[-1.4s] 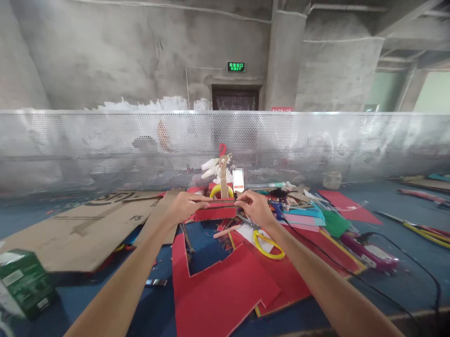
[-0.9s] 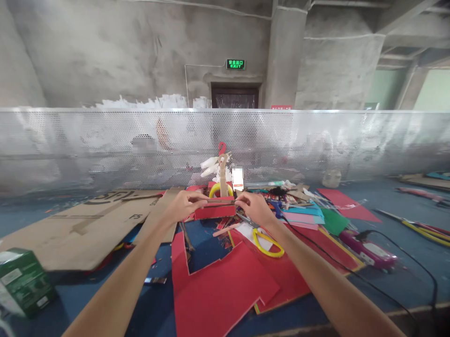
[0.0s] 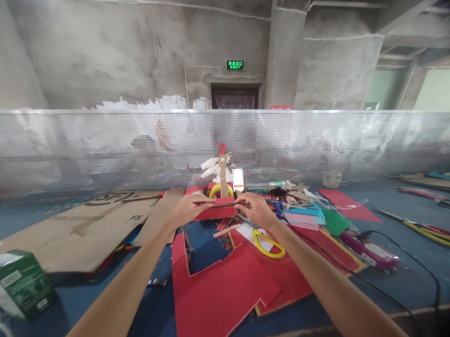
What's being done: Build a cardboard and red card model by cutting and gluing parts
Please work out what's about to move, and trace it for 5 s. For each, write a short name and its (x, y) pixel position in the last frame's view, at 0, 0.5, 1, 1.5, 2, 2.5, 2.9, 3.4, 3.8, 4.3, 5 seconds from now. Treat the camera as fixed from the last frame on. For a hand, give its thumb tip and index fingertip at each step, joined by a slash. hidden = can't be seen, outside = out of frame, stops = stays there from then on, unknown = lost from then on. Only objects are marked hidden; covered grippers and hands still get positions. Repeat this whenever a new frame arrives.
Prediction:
narrow cardboard strip: (219, 204) (219, 204) (218, 203) (217, 204) (217, 204) (213, 245) stops
red box model with cardboard upright: (217, 213) (217, 213) (217, 213) (217, 213) (217, 213) (217, 213) (216, 209) (215, 213) (216, 214) (217, 212) (227, 215)
blue hot glue gun: (277, 210) (277, 210) (277, 210) (277, 210) (277, 210) (277, 210) (277, 210) (277, 202) (277, 198) (275, 179) (239, 200)
left hand: (211, 204)/(216, 202) (212, 204)/(216, 203) (209, 204)/(215, 202) (203, 202)/(208, 200) (203, 204)/(205, 203) (198, 198)/(198, 197) (204, 205)/(201, 203) (203, 215)/(204, 204) (205, 218)/(205, 205) (205, 217)/(206, 200) (223, 221)/(219, 200)
right hand: (236, 206)/(236, 205) (236, 206)/(236, 204) (236, 207)/(234, 205) (241, 205)/(238, 209) (240, 206)/(240, 209) (237, 222)/(239, 222) (239, 223)/(243, 225) unknown

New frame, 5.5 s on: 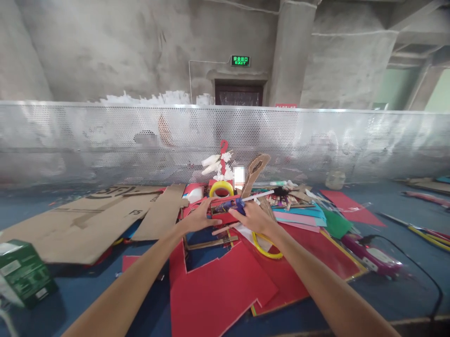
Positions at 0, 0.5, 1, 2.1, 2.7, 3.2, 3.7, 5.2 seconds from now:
blue hot glue gun: (235, 204) (235, 205) (236, 206) (274, 190) (274, 190) (274, 190) (273, 190) (275, 185)
right hand: (231, 211)/(237, 217) (230, 212)/(236, 218) (231, 211)/(236, 216) (271, 196)/(281, 204) (270, 197)/(279, 204) (272, 197)/(280, 204) (268, 196)/(274, 203) (269, 201)/(275, 199)

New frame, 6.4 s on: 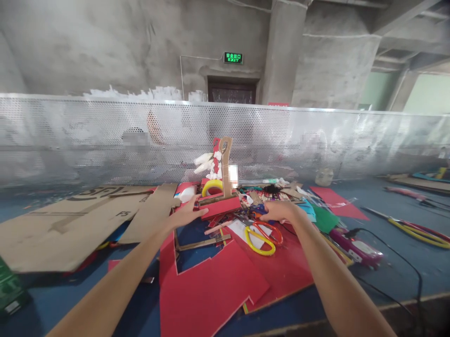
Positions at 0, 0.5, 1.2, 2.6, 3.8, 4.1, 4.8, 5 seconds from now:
narrow cardboard strip: (204, 242) (203, 244) (216, 199) (219, 200) stops
left hand: (208, 210)/(204, 195) (204, 208)/(201, 193) (200, 199)/(203, 196) (205, 202)/(202, 201) (204, 204)/(201, 201) (202, 205)/(201, 202) (204, 205)/(201, 202) (206, 206)/(202, 202)
right hand: (263, 220)/(265, 217) (219, 248)/(208, 238) (235, 199)/(229, 197) (239, 194)/(240, 189) (239, 195)/(239, 193) stops

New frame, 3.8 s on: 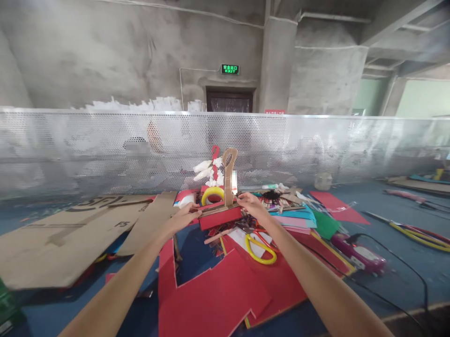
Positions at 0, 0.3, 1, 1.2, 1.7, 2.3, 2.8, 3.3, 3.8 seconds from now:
narrow cardboard strip: (219, 210) (219, 209) (218, 210) (219, 210) (218, 210) (219, 210) (217, 208) (206, 208) (207, 207)
red box model with cardboard upright: (221, 217) (221, 217) (221, 217) (221, 217) (220, 217) (221, 218) (219, 216) (209, 215) (209, 214)
left hand: (204, 212)/(201, 209) (202, 213)/(201, 210) (204, 213)/(201, 210) (206, 214)/(202, 210) (202, 207)/(200, 212) (206, 212)/(202, 209) (207, 213)/(202, 209) (199, 214)/(197, 207) (197, 214)/(193, 203)
right hand: (238, 202)/(239, 199) (238, 203)/(239, 200) (236, 204)/(238, 200) (236, 204)/(238, 201) (238, 202)/(238, 200) (237, 203)/(238, 201) (236, 203)/(238, 201) (228, 211)/(228, 202) (228, 210)/(228, 201)

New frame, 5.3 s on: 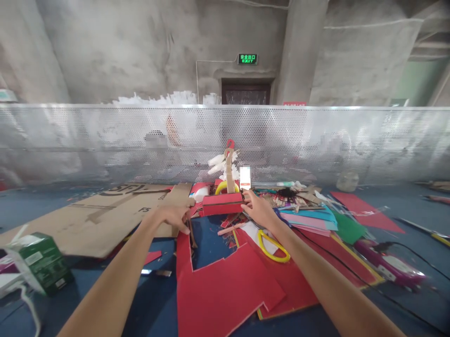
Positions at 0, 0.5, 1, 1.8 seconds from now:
notched red card sheet: (222, 289) (222, 289) (217, 277) (207, 265)
left hand: (188, 233)/(188, 221) (183, 239)/(185, 231) (199, 200)/(200, 202) (218, 219)/(215, 220)
right hand: (243, 206)/(241, 196) (246, 204)/(243, 196) (241, 204)/(239, 199) (237, 196)/(240, 196)

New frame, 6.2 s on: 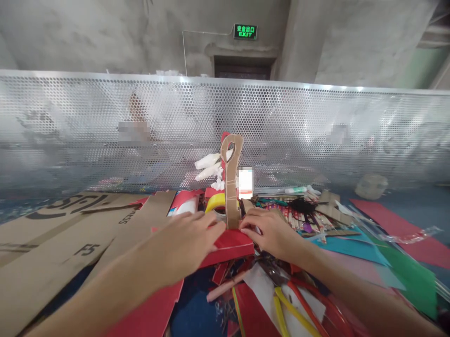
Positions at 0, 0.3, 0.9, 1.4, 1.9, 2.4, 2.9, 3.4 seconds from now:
red box model with cardboard upright: (225, 248) (235, 248) (238, 247) stops
notched red card sheet: (151, 304) (159, 255) (164, 251) (166, 251) (166, 251) (162, 255) (162, 251) (163, 250)
pink pen: (229, 285) (229, 285) (229, 285) (229, 285) (229, 285) (229, 285) (223, 291) (274, 262)
left hand: (203, 237)/(216, 234) (226, 249)/(235, 241) (226, 247)/(241, 236) (227, 242)/(242, 233) stops
right hand: (243, 229)/(241, 233) (244, 230)/(240, 232) (253, 227)/(247, 231) (274, 226)/(269, 232) (288, 264)/(291, 272) (270, 286)/(267, 289) (235, 290)/(237, 286) (283, 261)/(251, 240)

